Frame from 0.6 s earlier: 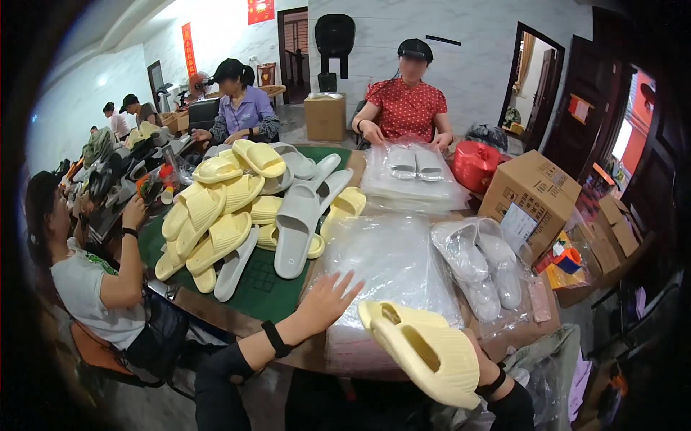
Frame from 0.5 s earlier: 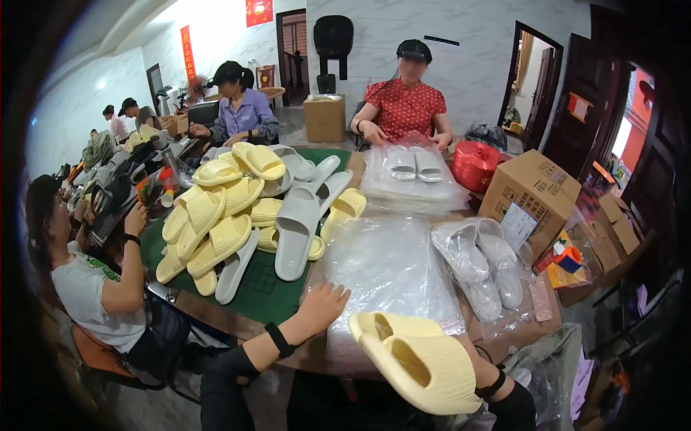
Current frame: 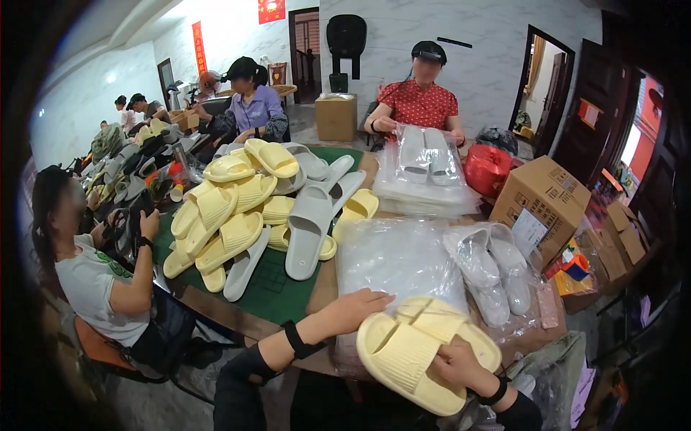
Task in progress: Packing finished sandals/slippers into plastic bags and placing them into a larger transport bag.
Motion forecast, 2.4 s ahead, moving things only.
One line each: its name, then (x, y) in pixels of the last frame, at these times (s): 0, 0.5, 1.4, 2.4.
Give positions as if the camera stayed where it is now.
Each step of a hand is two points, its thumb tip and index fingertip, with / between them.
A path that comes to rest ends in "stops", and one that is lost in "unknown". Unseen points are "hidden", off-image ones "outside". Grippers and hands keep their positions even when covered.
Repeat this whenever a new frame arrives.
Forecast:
pair of yellow slippers: (425, 353) (445, 330) (409, 277) (427, 286)
clear plastic bag: (397, 282) (394, 282) (401, 298) (420, 296)
left hand: (379, 315)/(394, 298) (389, 311)/(401, 289) (396, 354)/(394, 332) (377, 323)/(386, 315)
right hand: (430, 360)/(429, 353) (433, 346)/(435, 335) (402, 314)/(414, 296) (405, 303)/(424, 292)

